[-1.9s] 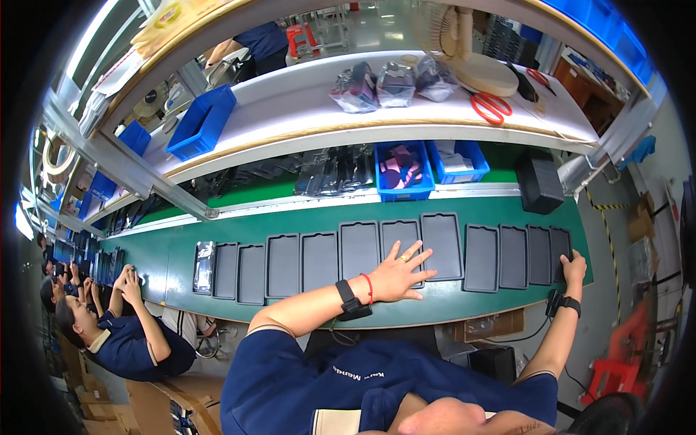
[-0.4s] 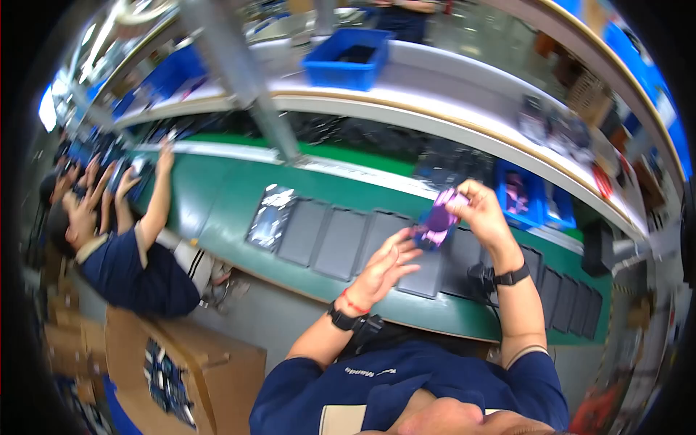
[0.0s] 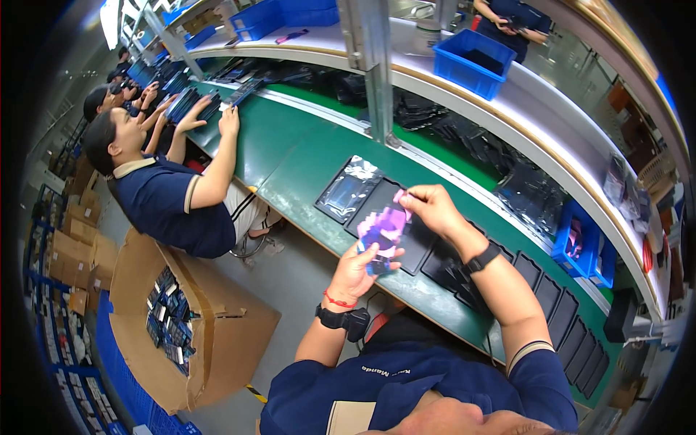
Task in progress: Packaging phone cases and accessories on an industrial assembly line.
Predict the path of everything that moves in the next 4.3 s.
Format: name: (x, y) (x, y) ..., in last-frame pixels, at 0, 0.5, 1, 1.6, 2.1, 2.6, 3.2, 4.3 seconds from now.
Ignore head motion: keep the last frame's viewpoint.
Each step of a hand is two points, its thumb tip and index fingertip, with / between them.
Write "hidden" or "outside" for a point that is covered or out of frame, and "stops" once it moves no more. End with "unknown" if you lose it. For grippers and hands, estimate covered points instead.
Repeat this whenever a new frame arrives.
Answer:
stack of pink and black film inserts: (383, 235) (357, 237) (408, 250) (439, 260) (482, 270) (506, 283) (526, 298) hidden
pink and black film insert: hidden hidden hidden hidden hidden (527, 296) (540, 312) (540, 312)
left hand: (376, 244)/(386, 233) (354, 243)/(359, 233) (408, 252)/(414, 247) (438, 261)/(440, 252) (480, 277)/(484, 268) (508, 288)/(511, 282) (530, 304)/(531, 301) (513, 304)/(517, 302)
right hand: (402, 201)/(399, 201) (382, 220)/(384, 211) (425, 235)/(429, 229) (462, 256)/(468, 245) (496, 271)/(505, 263) (531, 290)/(535, 294) (563, 316)/(566, 320) (554, 254)/(563, 232)

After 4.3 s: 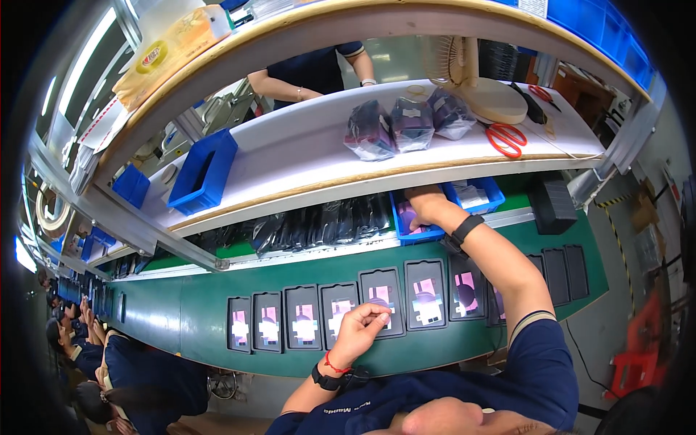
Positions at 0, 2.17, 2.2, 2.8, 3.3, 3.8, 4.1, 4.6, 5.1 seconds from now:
small bunch of pink and black film inserts: (411, 216) (501, 280) (504, 282) (402, 205) hidden hidden hidden hidden hidden
pink and black film insert: hidden (539, 281) (539, 281) (572, 271) (566, 273) (559, 276) stops
left hand: (386, 319)/(390, 314) (506, 284)/(509, 281) (510, 285)/(513, 282) (406, 209)/(392, 185) (420, 227)/(417, 197) (344, 322)/(344, 314) (343, 322)/(345, 316) (338, 325)/(340, 319) (365, 290)/(372, 273)
right hand: (415, 230)/(411, 202) (545, 270)/(559, 266) (532, 276)/(542, 273) (571, 275)/(583, 265) (525, 241)/(535, 232) (454, 164)/(458, 152) (463, 159)/(464, 152) (467, 160)/(465, 157) (377, 269)/(371, 269)

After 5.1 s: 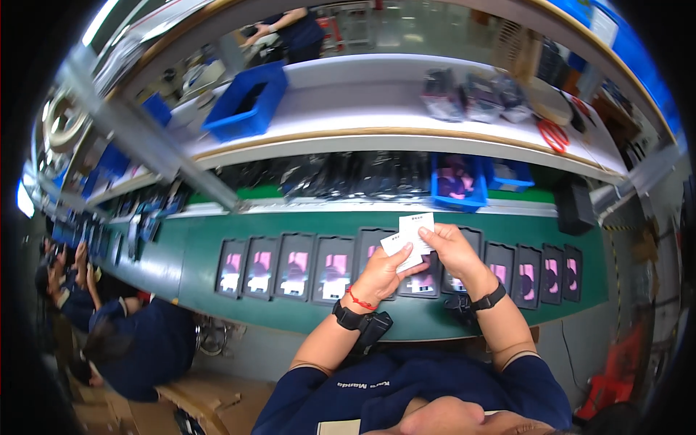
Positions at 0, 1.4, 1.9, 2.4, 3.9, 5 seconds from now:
stack of white cards: (407, 244) (241, 301) (236, 302) (266, 285) (319, 271) (382, 261)
left hand: (408, 248)/(415, 233) (252, 295)/(249, 286) (244, 295)/(241, 288) (275, 284)/(275, 273) (328, 271)/(331, 260) (390, 267)/(390, 258)
right hand: (422, 229)/(414, 229) (265, 275)/(267, 271) (268, 252)/(274, 245) (291, 268)/(295, 252) (382, 260)/(383, 258) (430, 260)/(439, 252)

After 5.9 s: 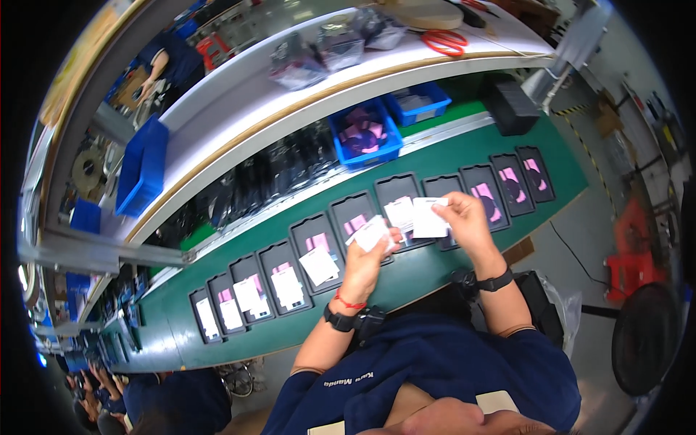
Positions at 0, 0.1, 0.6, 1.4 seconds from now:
white card: (430, 216) (455, 213) (454, 220) (454, 220)
white card: hidden hidden (491, 193) (484, 206)
left hand: (388, 236)/(389, 225) (391, 234)/(394, 225) (436, 230)/(434, 215) (336, 252)/(337, 248)
right hand: (434, 208)/(436, 210) (455, 208)/(463, 207) (491, 187)/(491, 189) (410, 97)/(411, 84)

